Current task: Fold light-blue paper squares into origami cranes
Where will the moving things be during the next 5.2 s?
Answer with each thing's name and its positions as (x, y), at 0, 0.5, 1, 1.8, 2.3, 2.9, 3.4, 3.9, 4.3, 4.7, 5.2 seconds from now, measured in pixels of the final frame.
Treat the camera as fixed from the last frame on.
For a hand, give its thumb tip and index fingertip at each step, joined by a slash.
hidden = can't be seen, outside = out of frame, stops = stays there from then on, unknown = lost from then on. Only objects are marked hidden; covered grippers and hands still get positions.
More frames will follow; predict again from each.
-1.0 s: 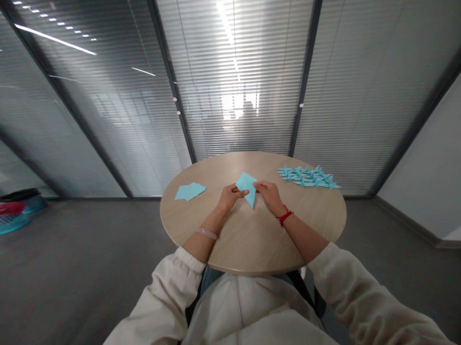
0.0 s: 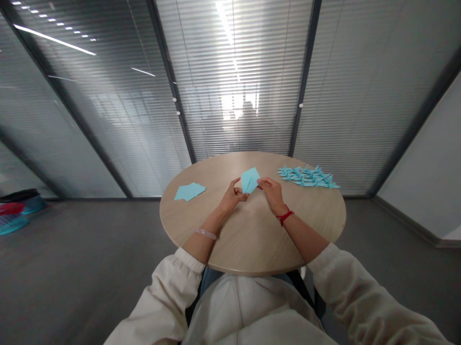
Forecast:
partly folded light-blue paper: (250, 180) (245, 182) (247, 187) (248, 187) (246, 185) (248, 184) (251, 202) (244, 194) (243, 194) (237, 194) (237, 195)
left hand: (249, 196)/(242, 179) (240, 183)/(238, 188) (242, 188)/(239, 190) (242, 188)/(239, 190) unknown
right hand: (258, 180)/(256, 183) (255, 183)/(253, 186) (255, 181)/(255, 187) (254, 192)/(253, 186) (250, 193)/(253, 185) (258, 182)/(259, 181) (250, 188)/(246, 181) (253, 186)/(254, 180) (253, 185)/(250, 184) (247, 193)/(241, 193) (246, 197)/(239, 197)

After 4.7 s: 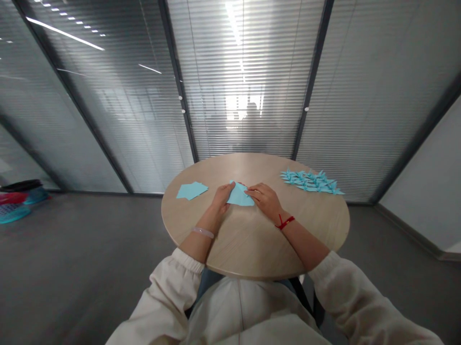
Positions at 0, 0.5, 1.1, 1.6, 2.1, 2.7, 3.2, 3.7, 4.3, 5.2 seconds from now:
partly folded light-blue paper: (240, 196) (239, 197) (239, 198) (240, 199) (246, 202) (245, 204) (245, 206) stops
right hand: (249, 195)/(243, 195) (248, 199)/(242, 199) (248, 199)/(241, 197) (249, 192)/(247, 190) (248, 197)/(248, 202) stops

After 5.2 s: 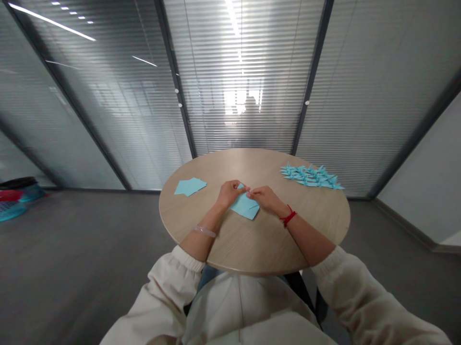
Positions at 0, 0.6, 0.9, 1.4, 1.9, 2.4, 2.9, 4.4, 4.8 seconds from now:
partly folded light-blue paper: (245, 204) (243, 200) (243, 197) (251, 196) (250, 198) (245, 187) (243, 185) (248, 187) (250, 189)
left hand: (248, 187)/(244, 191) (245, 183)/(241, 187) (242, 181)/(238, 185) (249, 188)/(245, 187) (250, 190)/(247, 193) (245, 183)/(241, 188) (243, 182)/(241, 185) (252, 193)/(249, 197) (256, 195)/(252, 200)
right hand: (246, 195)/(253, 203) (248, 194)/(250, 200) (250, 193)/(250, 199) (254, 184)/(254, 187) (254, 185)/(251, 189) (253, 186)/(252, 170) (247, 195)/(244, 193) (251, 190)/(255, 188) (252, 190)/(257, 175)

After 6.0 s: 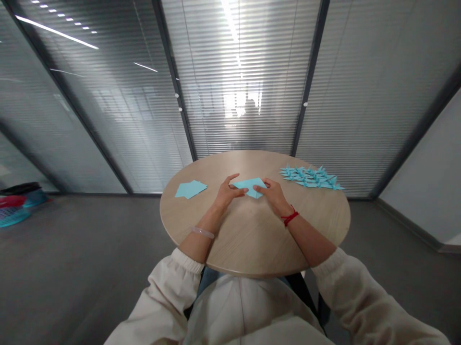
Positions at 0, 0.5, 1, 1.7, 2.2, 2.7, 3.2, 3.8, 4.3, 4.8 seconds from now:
partly folded light-blue paper: (251, 187) (249, 189) (249, 191) stops
left hand: (249, 190)/(239, 175) (247, 188)/(237, 173) (248, 189)/(242, 177) (242, 182)/(244, 184) (245, 183)/(243, 185) (244, 182)/(241, 187) (240, 178)/(238, 188) (238, 177)/(238, 186) (244, 182)/(242, 191) (247, 185)/(243, 195)

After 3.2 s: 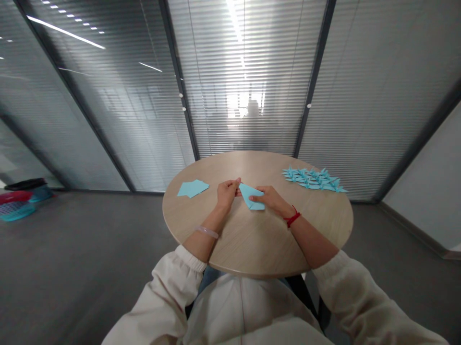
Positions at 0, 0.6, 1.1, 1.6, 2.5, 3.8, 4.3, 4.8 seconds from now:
partly folded light-blue paper: (251, 196) (251, 195) (252, 196) (253, 194) (251, 192) (255, 185) stops
left hand: (243, 178)/(241, 188) (241, 177)/(240, 186) (247, 182)/(245, 191) (250, 185)/(246, 195) (248, 184)/(243, 196) stops
right hand: (249, 198)/(251, 198) (248, 197)/(251, 197) (249, 197)/(248, 196) (250, 195)/(250, 196) (253, 188)/(249, 195) (253, 188)/(253, 189) stops

